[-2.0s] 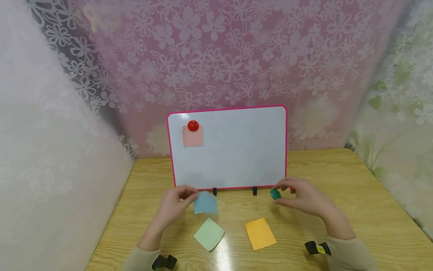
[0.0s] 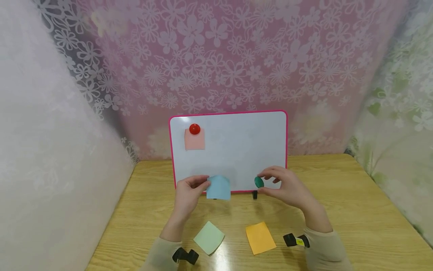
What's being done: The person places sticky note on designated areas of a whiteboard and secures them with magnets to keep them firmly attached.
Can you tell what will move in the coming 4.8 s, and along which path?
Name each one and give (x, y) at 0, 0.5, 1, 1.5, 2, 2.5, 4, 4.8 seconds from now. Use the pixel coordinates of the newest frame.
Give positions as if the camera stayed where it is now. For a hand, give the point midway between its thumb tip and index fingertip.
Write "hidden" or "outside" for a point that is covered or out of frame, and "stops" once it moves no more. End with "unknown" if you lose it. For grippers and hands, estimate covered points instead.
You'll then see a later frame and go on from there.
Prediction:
blue sticky note: (219, 188) (223, 180) (228, 172) (230, 171) (233, 170) (232, 159) (226, 144) (224, 141)
green round magnet: (259, 182) (256, 177) (248, 169) (243, 165) (240, 162) (239, 153) (228, 134) (225, 131)
left hand: (215, 180) (218, 173) (223, 165) (228, 164) (231, 163) (229, 153) (223, 135) (221, 132)
right hand: (262, 185) (259, 180) (251, 172) (247, 167) (245, 164) (244, 155) (232, 135) (229, 132)

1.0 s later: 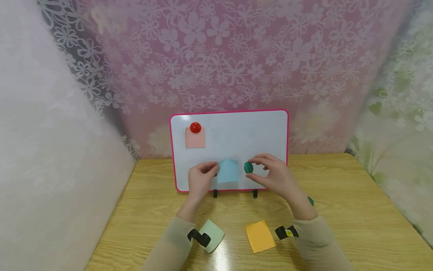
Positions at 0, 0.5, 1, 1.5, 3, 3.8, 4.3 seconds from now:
blue sticky note: (228, 171) (231, 169) (233, 169) (232, 158) (226, 143) (224, 140) (224, 140)
green round magnet: (248, 168) (243, 164) (241, 161) (240, 152) (228, 133) (226, 130) (226, 129)
left hand: (223, 164) (229, 162) (231, 161) (229, 151) (224, 134) (222, 131) (221, 131)
right hand: (252, 171) (248, 166) (245, 163) (244, 154) (233, 134) (230, 130) (230, 130)

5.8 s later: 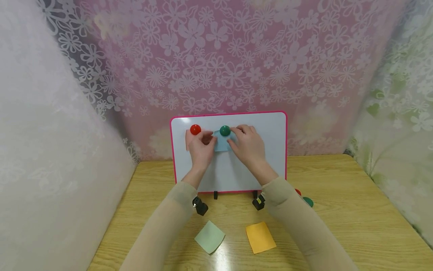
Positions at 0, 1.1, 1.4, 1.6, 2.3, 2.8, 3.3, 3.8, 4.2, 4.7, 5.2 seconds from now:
left hand: (219, 135) (222, 149) (222, 161) (225, 167) (227, 192) (224, 206) (221, 210) (227, 213) (238, 216) (249, 222) (251, 224)
right hand: (234, 135) (249, 155) (256, 163) (257, 167) (260, 179) (264, 184) (268, 185) (279, 189) (293, 191) (305, 198) (308, 200)

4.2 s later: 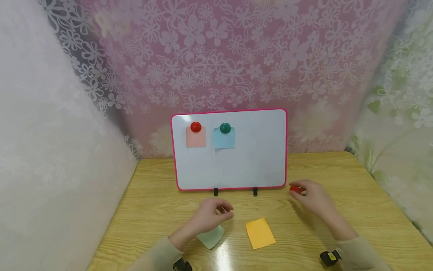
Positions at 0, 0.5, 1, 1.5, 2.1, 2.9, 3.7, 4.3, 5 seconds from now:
left hand: (238, 212) (249, 218) (251, 220) (250, 226) (251, 228) (251, 227) (251, 224) (250, 222) (250, 221)
right hand: (293, 188) (305, 195) (308, 197) stops

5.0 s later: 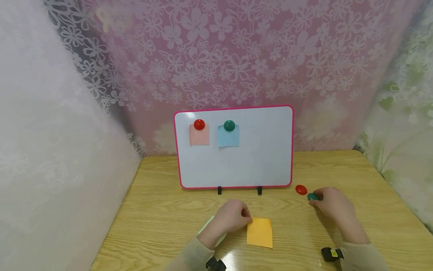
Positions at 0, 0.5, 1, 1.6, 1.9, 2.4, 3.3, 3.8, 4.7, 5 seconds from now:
orange sticky note: (260, 233) (259, 231) (258, 226) (251, 216) (247, 211) (241, 204) (230, 196) (225, 195) (220, 196) (220, 196)
green round magnet: (313, 197) (313, 197) (314, 197) (315, 193) (313, 192) (305, 190) (281, 187) (271, 188) (255, 189) (249, 188)
left hand: (255, 220) (255, 219) (254, 214) (248, 204) (244, 199) (239, 192) (227, 187) (222, 185) (217, 187) (217, 187)
right hand: (315, 197) (316, 197) (315, 197) (317, 193) (314, 191) (304, 190) (282, 189) (273, 189) (257, 189) (251, 189)

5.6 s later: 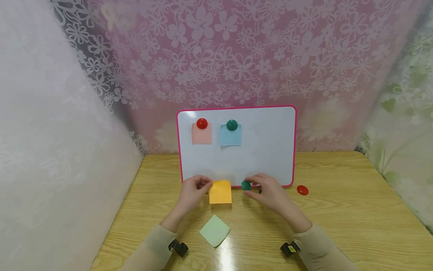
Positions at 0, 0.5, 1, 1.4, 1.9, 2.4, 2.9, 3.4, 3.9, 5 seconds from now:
orange sticky note: (220, 192) (218, 190) (218, 189) (218, 186) (215, 180) (212, 176) (209, 175) (207, 173) (207, 172) (206, 168)
green round magnet: (246, 186) (242, 184) (241, 184) (238, 182) (230, 177) (223, 174) (216, 169) (214, 168) (212, 166) (209, 161)
left hand: (217, 184) (215, 182) (215, 181) (214, 178) (211, 173) (208, 169) (207, 166) (206, 164) (205, 162) (204, 159)
right hand: (248, 187) (245, 186) (243, 185) (241, 184) (233, 179) (226, 175) (220, 171) (217, 169) (216, 167) (212, 161)

